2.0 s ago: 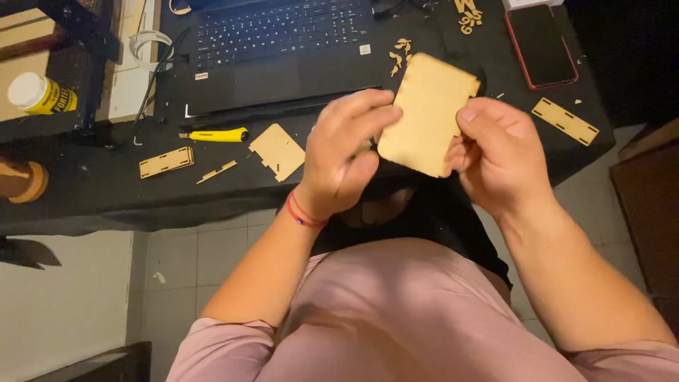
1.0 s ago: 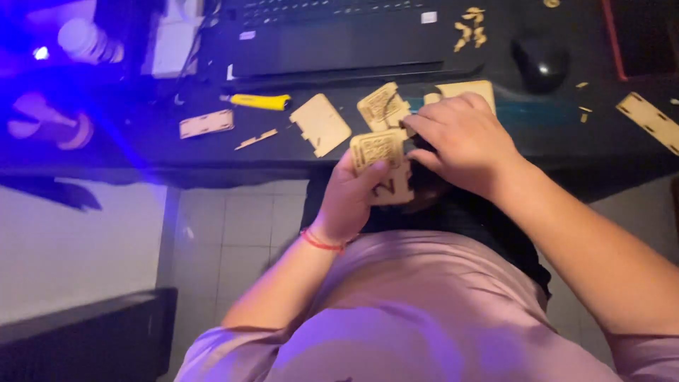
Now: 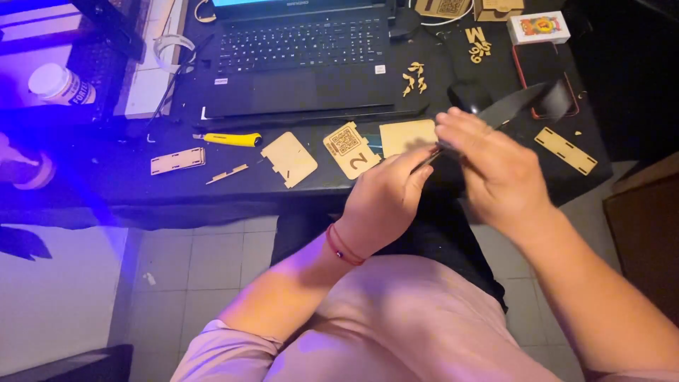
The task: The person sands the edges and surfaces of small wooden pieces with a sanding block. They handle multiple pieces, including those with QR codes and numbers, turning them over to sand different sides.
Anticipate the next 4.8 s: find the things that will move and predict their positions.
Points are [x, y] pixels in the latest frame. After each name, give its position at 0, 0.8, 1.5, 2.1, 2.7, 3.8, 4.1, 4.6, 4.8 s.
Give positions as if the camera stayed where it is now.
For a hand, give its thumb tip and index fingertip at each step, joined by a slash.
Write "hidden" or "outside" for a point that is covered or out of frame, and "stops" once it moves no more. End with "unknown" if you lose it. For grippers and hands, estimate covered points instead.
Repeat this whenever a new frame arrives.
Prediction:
wooden plaque with QR code and number 2: [426, 160] [541, 213] [629, 233] [612, 247] [593, 264] [559, 267] [604, 248] [616, 268] [612, 273]
dark gray sandpaper strip: [503, 109] outside outside outside outside outside outside outside outside
left hand: [426, 171]/[432, 156] [540, 216]/[556, 205] [625, 242]/[639, 221] [589, 269]/[603, 265] [604, 277]/[625, 257] [555, 264]/[569, 256] [598, 257]/[614, 248] [618, 269]/[625, 268] [625, 284]/[638, 272]
right hand: [472, 149]/[432, 136] [606, 229]/[552, 192] [665, 236]/[664, 237] [663, 303]/[622, 256] [653, 249]/[655, 233] [596, 276]/[578, 242] [669, 252]/outside outside outside/[672, 262]

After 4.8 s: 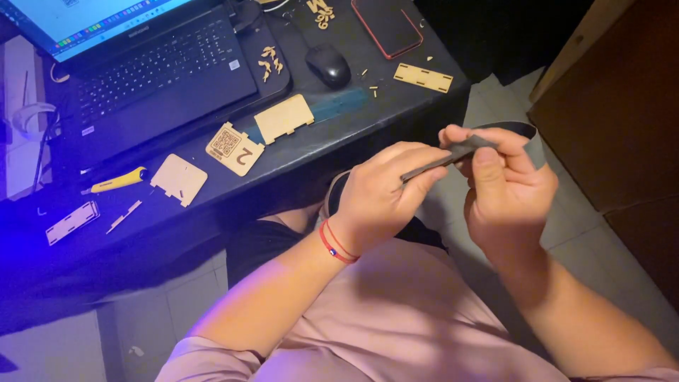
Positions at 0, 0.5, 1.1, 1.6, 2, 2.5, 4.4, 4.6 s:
wooden plaque with QR code and number 2: [430, 167] [435, 168] [441, 170] [420, 152] [406, 150] [401, 145] [394, 128] [389, 129]
dark gray sandpaper strip: [504, 138] [502, 176] [508, 142] [526, 122] [443, 178] [434, 194] [458, 176] [538, 93]
left hand: [440, 172]/[448, 157] [410, 174]/[428, 154] [421, 185]/[440, 160] [426, 151]/[429, 144] [414, 148]/[417, 141] [411, 144]/[407, 130] [359, 129]/[392, 108] [355, 131]/[389, 109]
right hand: [483, 149]/[473, 137] [447, 181]/[418, 176] [459, 173]/[450, 158] [518, 131]/[503, 122] [452, 162]/[435, 150] [440, 167]/[432, 169] [502, 117]/[459, 135] [499, 103]/[498, 103]

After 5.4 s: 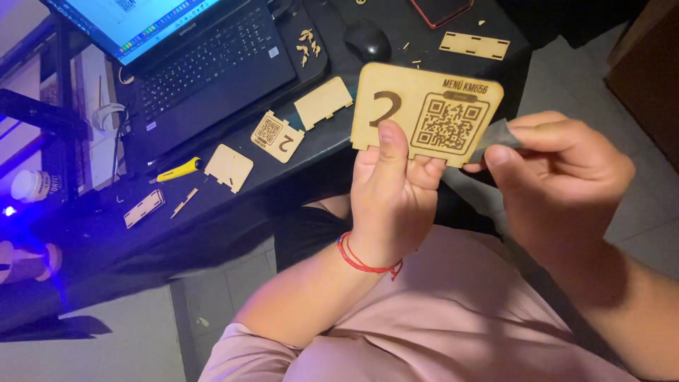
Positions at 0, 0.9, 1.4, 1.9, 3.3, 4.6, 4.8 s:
wooden plaque with QR code and number 2: [425, 115] [426, 121] [418, 121] [419, 123] [406, 139] [397, 136] [395, 135]
dark gray sandpaper strip: [496, 141] [502, 149] [459, 190] [496, 161] [471, 183] [466, 181] [465, 179]
left hand: [386, 124]/[418, 93] [380, 132]/[418, 101] [372, 133]/[405, 101] [371, 135]/[408, 103] [358, 159]/[394, 114] [349, 156]/[379, 114] [348, 155]/[380, 114]
right hand: [494, 148]/[513, 144] [503, 153]/[520, 147] [474, 190]/[481, 189] [507, 168]/[517, 169] [470, 190]/[485, 183] [462, 187]/[482, 181] [463, 186]/[481, 173]

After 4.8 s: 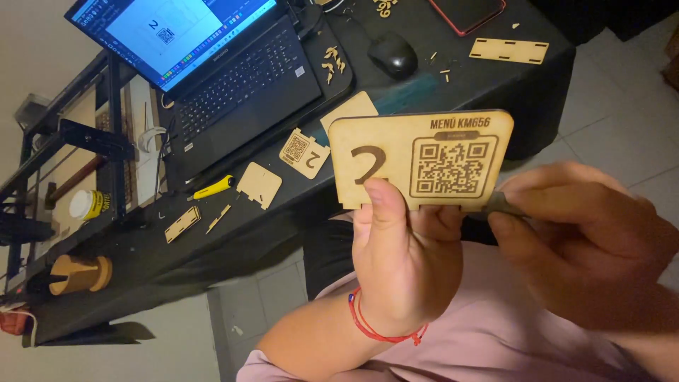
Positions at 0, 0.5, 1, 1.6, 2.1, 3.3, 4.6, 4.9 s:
wooden plaque with QR code and number 2: [419, 160] [419, 162] [422, 161] [422, 163] [422, 160] [397, 156] [409, 159] [423, 166]
dark gray sandpaper strip: [498, 204] [498, 202] [501, 202] [502, 203] [500, 199] [527, 161] [532, 144] [546, 108]
left hand: [370, 183]/[403, 138] [370, 183]/[406, 140] [373, 184]/[405, 142] [374, 184]/[403, 139] [371, 181]/[412, 142] [354, 180]/[377, 126] [373, 184]/[394, 138] [383, 186]/[407, 139]
right hand: [496, 211]/[516, 199] [492, 209]/[515, 195] [498, 214]/[517, 196] [495, 211]/[516, 199] [495, 207]/[515, 197] [478, 213]/[486, 218] [488, 205]/[475, 189] [528, 145]/[494, 145]

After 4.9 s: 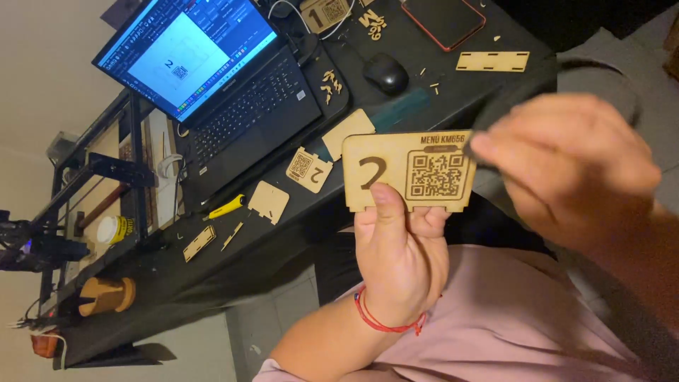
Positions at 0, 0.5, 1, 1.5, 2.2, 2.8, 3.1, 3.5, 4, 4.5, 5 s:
wooden plaque with QR code and number 2: [410, 171] [417, 173] [435, 176] [437, 174] [434, 189] [433, 201] [421, 172] [385, 176] [375, 189] [315, 187] [301, 243]
dark gray sandpaper strip: [509, 111] [544, 85] [507, 113] [499, 92] [462, 116] [499, 203] [486, 210] [448, 225] [442, 236] [423, 217] [404, 239]
left hand: [374, 190]/[395, 147] [386, 190]/[415, 162] [428, 190]/[453, 169] [443, 183]/[454, 151] [439, 193]/[449, 152] [422, 189]/[447, 180] [342, 181]/[399, 171] [395, 231]/[400, 194] [330, 209]/[387, 202] [341, 233]/[349, 218] [298, 278]/[336, 270]
right hand: [498, 145]/[468, 147] [515, 124]/[505, 124] [483, 166]/[471, 157] [476, 138]/[455, 145] [466, 178]/[442, 175] [464, 157]/[461, 161] [456, 141]/[470, 152] [431, 154]/[448, 171] [419, 167]/[443, 184] [370, 165]/[355, 144] [353, 227]/[363, 245]

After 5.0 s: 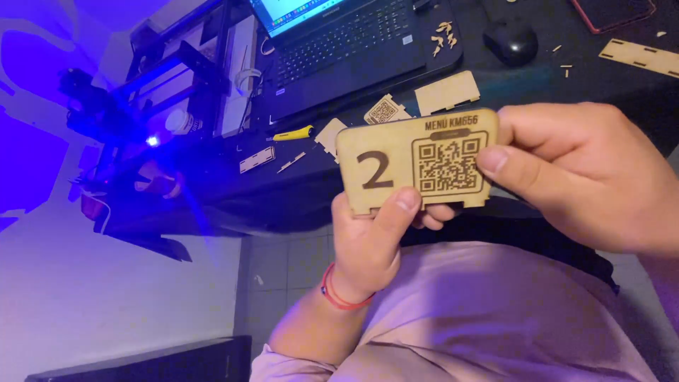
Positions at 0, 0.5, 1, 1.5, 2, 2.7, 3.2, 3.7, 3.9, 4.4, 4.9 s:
wooden plaque with QR code and number 2: [417, 161] [410, 166] [409, 166] [406, 166] [407, 167] [410, 168] [410, 169] [412, 190] [412, 190] [411, 185] [410, 182]
dark gray sandpaper strip: [538, 185] [508, 200] [507, 203] [506, 200] [506, 202] [508, 206] [507, 207] [476, 283] [473, 280] [468, 270] [467, 268]
left hand: [409, 191]/[440, 200] [400, 200]/[432, 208] [400, 199]/[433, 215] [400, 200]/[432, 213] [401, 200]/[432, 212] [404, 203]/[434, 214] [400, 204]/[433, 217] [397, 229]/[432, 252] [396, 226]/[431, 255] [398, 221]/[434, 233] [397, 218]/[433, 233]
right hand: [483, 159]/[478, 184] [463, 207]/[440, 202] [469, 212]/[439, 212] [466, 210]/[438, 213] [466, 209]/[436, 214] [468, 209]/[443, 213] [468, 207]/[443, 217] [478, 231]/[446, 234] [481, 232]/[449, 242] [473, 225]/[437, 220] [473, 218]/[468, 244]

